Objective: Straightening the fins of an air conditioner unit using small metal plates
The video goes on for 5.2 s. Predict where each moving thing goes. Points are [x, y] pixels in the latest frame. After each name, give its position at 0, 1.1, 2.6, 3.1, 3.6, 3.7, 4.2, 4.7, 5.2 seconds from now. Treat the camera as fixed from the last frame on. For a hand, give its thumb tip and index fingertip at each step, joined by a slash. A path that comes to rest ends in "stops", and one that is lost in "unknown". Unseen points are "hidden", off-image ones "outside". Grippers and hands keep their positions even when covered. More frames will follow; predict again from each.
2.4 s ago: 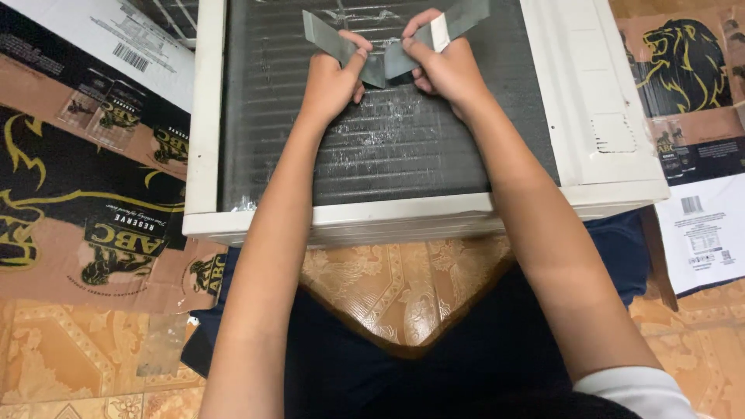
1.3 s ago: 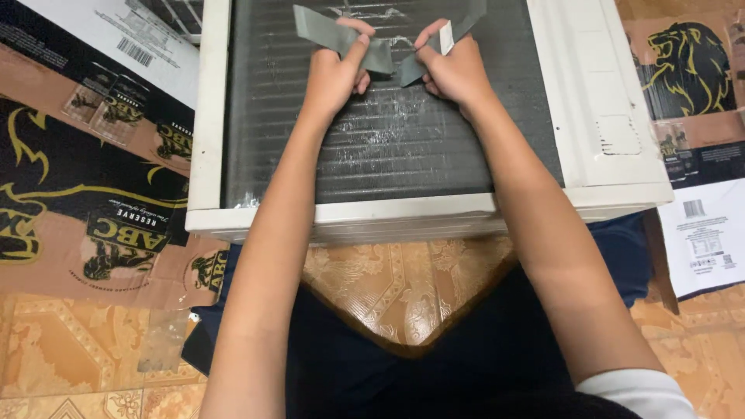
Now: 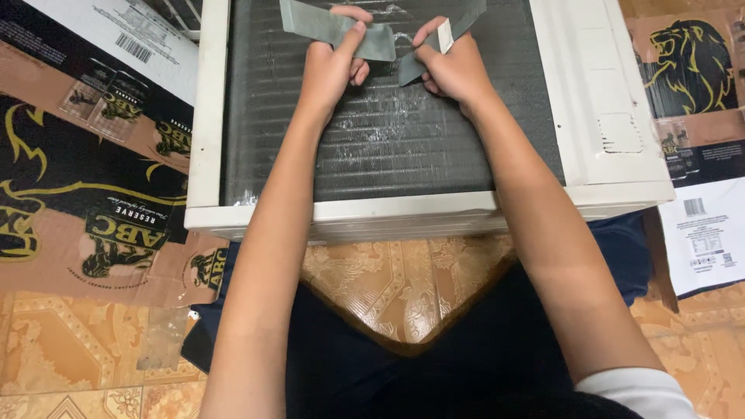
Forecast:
plain gray metal plate: [339, 30] [338, 33] [344, 46] [348, 45] [347, 42] [347, 41] [336, 39] [340, 41] [349, 40]
left hand: [360, 26]/[368, 21] [358, 31]/[367, 25] [362, 48]/[371, 44] [363, 39]/[372, 48] [361, 36]/[371, 53] [360, 35]/[370, 53] [347, 25]/[365, 39] [346, 39]/[356, 22] [356, 35]/[365, 40]
right hand: [423, 52]/[418, 44] [421, 55]/[417, 45] [419, 36]/[413, 40] [432, 22]/[428, 43] [427, 26]/[439, 44] [428, 25]/[440, 51] [424, 35]/[424, 43] [432, 30]/[427, 22] [441, 18]/[436, 16]

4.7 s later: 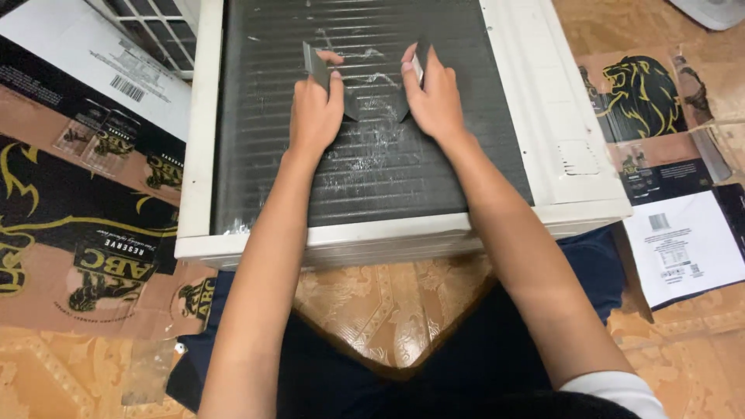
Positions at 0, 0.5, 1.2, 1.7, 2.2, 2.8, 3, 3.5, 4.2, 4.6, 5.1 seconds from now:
gray metal plate with white label: [416, 77] [420, 74] [426, 73] [423, 71] [426, 74] [438, 62] [429, 74] [426, 75] [421, 78] [423, 70] [420, 76]
left hand: [331, 77]/[340, 62] [341, 74]/[349, 77] [341, 77]/[353, 85] [337, 75]/[351, 81] [338, 77]/[353, 83] [338, 77]/[353, 84] [339, 78]/[353, 84] [332, 64]/[351, 72] [340, 74]/[354, 82] [343, 81]/[355, 87] [342, 82]/[354, 89]
right hand: [410, 68]/[405, 61] [417, 58]/[413, 56] [420, 62]/[417, 62] [427, 48]/[414, 60] [428, 52]/[417, 61] [445, 36]/[431, 45] [435, 52]/[423, 65] [426, 57]/[414, 65] [426, 57]/[413, 69] [430, 45]/[412, 57] [423, 50]/[410, 59]

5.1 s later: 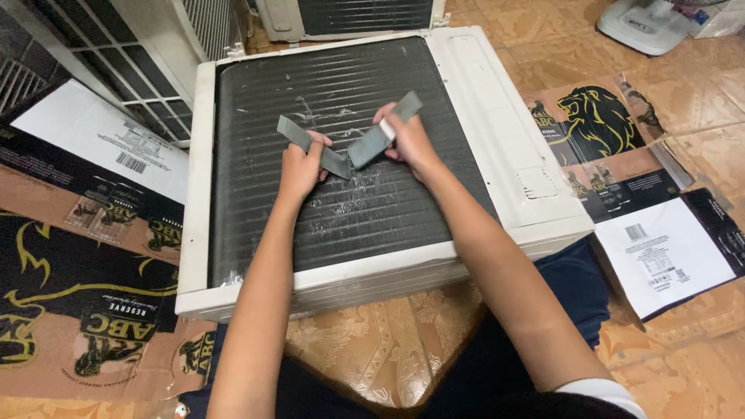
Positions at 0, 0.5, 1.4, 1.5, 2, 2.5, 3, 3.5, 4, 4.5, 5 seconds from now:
left hand: [320, 142]/[332, 146] [307, 130]/[322, 133] [315, 139]/[327, 143] stops
right hand: [385, 110]/[376, 118] [379, 122]/[371, 134] [381, 118]/[369, 128] [381, 111]/[368, 119] [388, 111]/[377, 118] [395, 105]/[383, 111] [388, 111]/[378, 118] [387, 115]/[378, 125] [385, 111]/[376, 122] [388, 112]/[376, 124] [390, 103]/[388, 117]

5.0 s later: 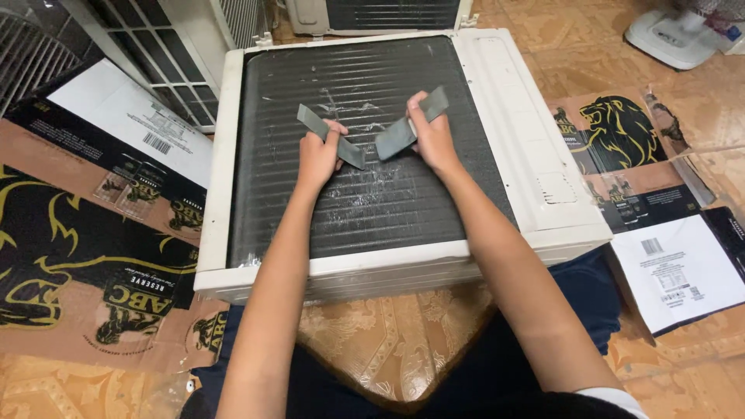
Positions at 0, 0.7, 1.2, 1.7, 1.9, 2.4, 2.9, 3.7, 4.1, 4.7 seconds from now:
gray metal plate with white label: [412, 123] [407, 126] [406, 128] [406, 127] [407, 127] [402, 124] [404, 122] [399, 128] stops
right hand: [412, 98]/[409, 112] [407, 106]/[402, 119] [404, 110]/[399, 124] [405, 108]/[402, 120] [404, 111]/[400, 118] [390, 133]/[389, 121] [395, 129]/[392, 122] [388, 133]/[387, 125] stops

